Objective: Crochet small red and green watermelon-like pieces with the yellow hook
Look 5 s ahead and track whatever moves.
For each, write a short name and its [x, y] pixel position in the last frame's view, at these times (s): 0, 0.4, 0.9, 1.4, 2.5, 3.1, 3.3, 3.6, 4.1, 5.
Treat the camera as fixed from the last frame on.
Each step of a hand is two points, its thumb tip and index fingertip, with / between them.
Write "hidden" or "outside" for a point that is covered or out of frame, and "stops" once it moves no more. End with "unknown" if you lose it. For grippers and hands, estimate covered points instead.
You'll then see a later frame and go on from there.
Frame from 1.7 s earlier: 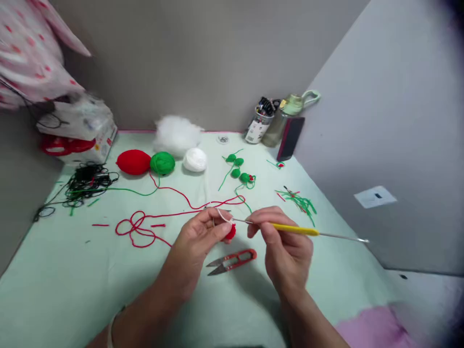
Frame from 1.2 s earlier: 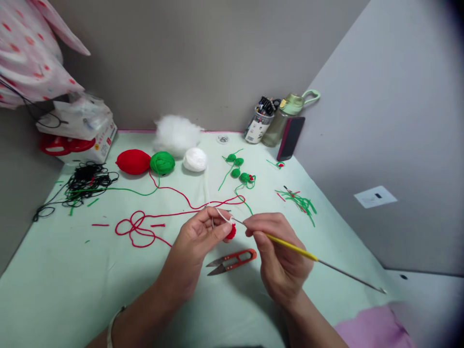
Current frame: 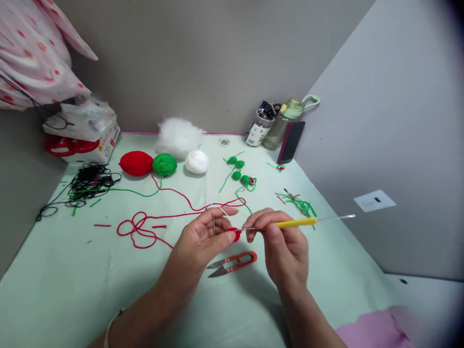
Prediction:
yellow crochet hook: [294, 223] [303, 249] [295, 243] [291, 225] [256, 283] [285, 249] [263, 276] [294, 225] [284, 223] [302, 245]
small red and white crochet piece: [235, 234] [235, 233] [240, 235] [236, 234] [244, 237] [235, 234] [233, 230] [229, 233] [236, 232] [234, 234]
left hand: [238, 228]/[236, 213] [240, 228]/[235, 212] [246, 232]/[238, 214] [231, 222]/[236, 211] [244, 228]/[234, 204] [242, 231]/[240, 209] [242, 225]/[237, 206] [237, 223]/[236, 209] [240, 228]/[238, 207] [240, 229]/[237, 208]
right hand: [269, 222]/[256, 230] [261, 238]/[247, 240] [261, 231]/[246, 235] [263, 224]/[250, 232] [237, 243]/[226, 244] [250, 232]/[241, 229] [240, 241]/[230, 231] [264, 225]/[253, 226] [258, 222]/[249, 224] [262, 235]/[249, 238]

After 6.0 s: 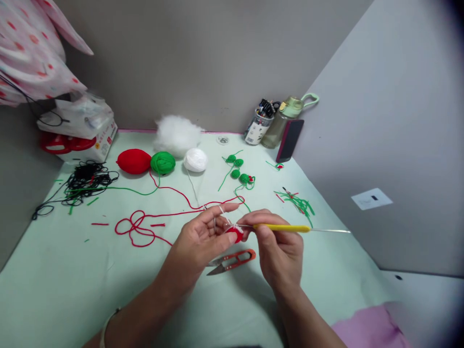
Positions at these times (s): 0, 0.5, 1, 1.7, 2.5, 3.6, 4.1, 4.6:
yellow crochet hook: [288, 228] [283, 249] [280, 218] [300, 253] [284, 234] [283, 213] [299, 248] [260, 283]
right hand: [256, 225]/[246, 224] [249, 233]/[237, 227] [258, 216]/[248, 220] [260, 235]/[246, 233] [247, 229]/[236, 225] [265, 215]/[253, 224] [260, 237]/[244, 236] [235, 244]/[226, 238]

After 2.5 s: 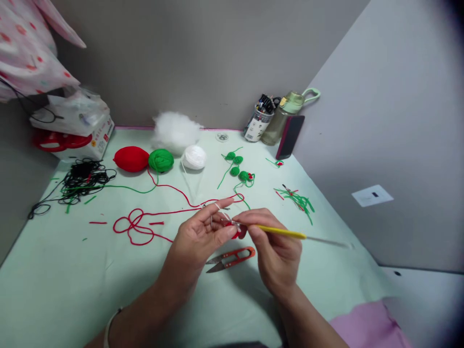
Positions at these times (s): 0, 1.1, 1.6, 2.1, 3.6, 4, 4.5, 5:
yellow crochet hook: [283, 232] [283, 211] [299, 245] [259, 281] [291, 217] [283, 266] [295, 238] [275, 282]
right hand: [246, 227]/[235, 223] [265, 212]/[252, 222] [259, 235]/[243, 234] [234, 242]/[225, 236] [267, 217]/[254, 223] [250, 235]/[236, 234] [259, 231]/[242, 235] [243, 242]/[233, 233]

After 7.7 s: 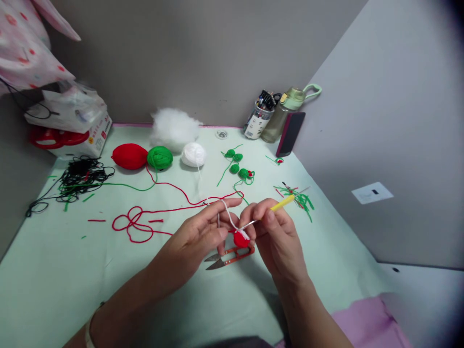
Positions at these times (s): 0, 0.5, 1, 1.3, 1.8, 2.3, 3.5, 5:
yellow crochet hook: [279, 205] [287, 210] [283, 209] [289, 218] [279, 273] [293, 222] [288, 223] [240, 331]
small red and white crochet piece: [241, 238] [235, 233] [229, 230] [228, 229] [224, 224] [234, 231] [240, 227] [202, 305]
left hand: [232, 223]/[242, 202] [238, 230]/[237, 203] [230, 224]/[234, 203] [231, 223]/[233, 204] [233, 221]/[227, 199] [235, 227]/[237, 202] [236, 224]/[224, 195] [215, 297]/[202, 289]
right hand: [266, 208]/[256, 222] [267, 213]/[255, 222] [262, 211]/[251, 221] [262, 216]/[249, 223] [238, 240]/[225, 236] [263, 220]/[249, 224] [255, 217]/[246, 220] [225, 258]/[227, 268]

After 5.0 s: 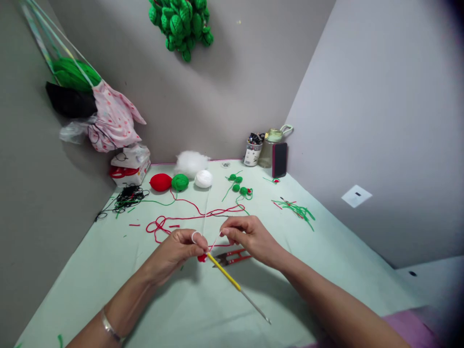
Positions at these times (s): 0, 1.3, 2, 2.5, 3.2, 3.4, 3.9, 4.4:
yellow crochet hook: [228, 276] [197, 277] [204, 285] [205, 286] [196, 294] [190, 303] [199, 292] [202, 285]
small red and white crochet piece: [203, 256] [193, 253] [193, 261] [194, 261] [192, 275] [189, 286] [192, 271] [193, 262]
orange thread snips: [232, 257] [206, 258] [207, 263] [207, 264] [204, 276] [204, 280] [207, 264] [209, 264]
left hand: [211, 246]/[204, 251] [191, 246]/[185, 248] [194, 255]/[185, 251] [196, 257]/[185, 253] [190, 273]/[188, 256] [189, 282]/[180, 265] [189, 266]/[190, 254] [195, 257]/[192, 247]
right hand: [220, 230]/[222, 241] [207, 250]/[201, 273] [207, 257]/[201, 279] [207, 255]/[202, 280] [208, 274]/[200, 291] [207, 284]/[194, 295] [212, 256]/[206, 278] [208, 261]/[205, 279]

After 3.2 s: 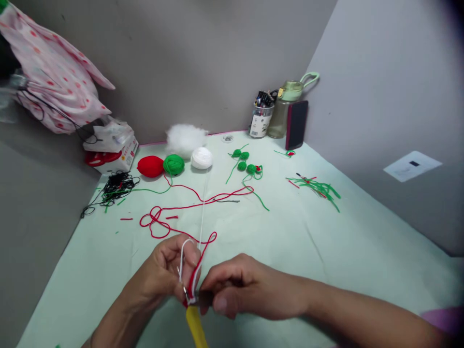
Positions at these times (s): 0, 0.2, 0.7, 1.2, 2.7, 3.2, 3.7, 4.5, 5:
yellow crochet hook: [196, 329] [191, 334] [200, 326] [204, 322] [244, 242] [358, 145] [274, 171] [272, 175] [260, 191]
small red and white crochet piece: [189, 299] [189, 307] [189, 293] [188, 284] [212, 251] [332, 171] [264, 182] [245, 195] [222, 200]
orange thread snips: [207, 300] [207, 307] [210, 282] [211, 280] hidden [218, 217] stops
left hand: [186, 299]/[184, 268] [187, 304]/[177, 277] [183, 292]/[187, 265] [190, 280]/[189, 257] [213, 242]/[209, 215] [146, 171]/[153, 176] [216, 263]/[226, 256] [211, 163]/[198, 185] [60, 115]/[110, 165]
right hand: [209, 313]/[203, 318] [209, 332]/[195, 325] [214, 281]/[210, 299] [209, 289]/[208, 297] [216, 245]/[199, 242] [318, 162]/[324, 168] [260, 171]/[266, 181] [244, 183]/[247, 187] [223, 188]/[228, 191]

